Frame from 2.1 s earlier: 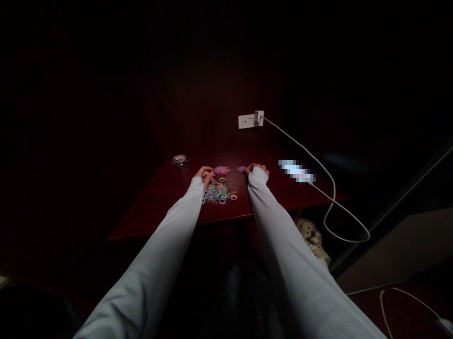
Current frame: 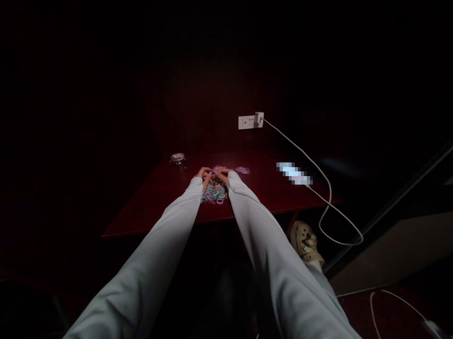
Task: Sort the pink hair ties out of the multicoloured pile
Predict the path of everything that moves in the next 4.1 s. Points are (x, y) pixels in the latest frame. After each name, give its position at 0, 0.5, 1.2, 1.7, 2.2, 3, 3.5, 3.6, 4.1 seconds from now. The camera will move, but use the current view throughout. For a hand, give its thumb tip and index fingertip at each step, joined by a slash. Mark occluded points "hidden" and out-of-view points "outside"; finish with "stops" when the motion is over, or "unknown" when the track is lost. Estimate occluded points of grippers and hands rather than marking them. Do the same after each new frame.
purple hair tie: hidden hidden hidden (216, 172) (246, 158) hidden hidden hidden hidden
right hand: (209, 171)/(215, 177) (209, 171)/(215, 177) (209, 172)/(214, 179) (211, 167)/(218, 176) (246, 150)/(242, 160) (247, 161)/(248, 165) (255, 164)/(251, 170) (253, 165)/(249, 170) (251, 165)/(247, 168)

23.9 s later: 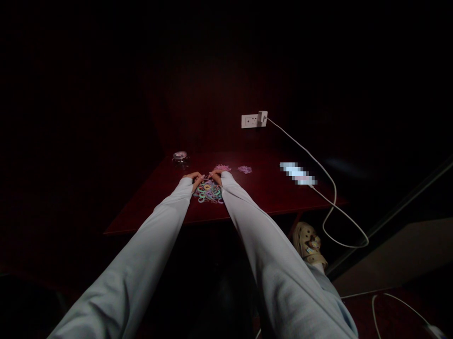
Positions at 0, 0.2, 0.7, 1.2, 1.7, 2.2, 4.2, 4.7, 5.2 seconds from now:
small bunch of purple hair ties: hidden (212, 172) (239, 168) hidden hidden hidden hidden hidden hidden

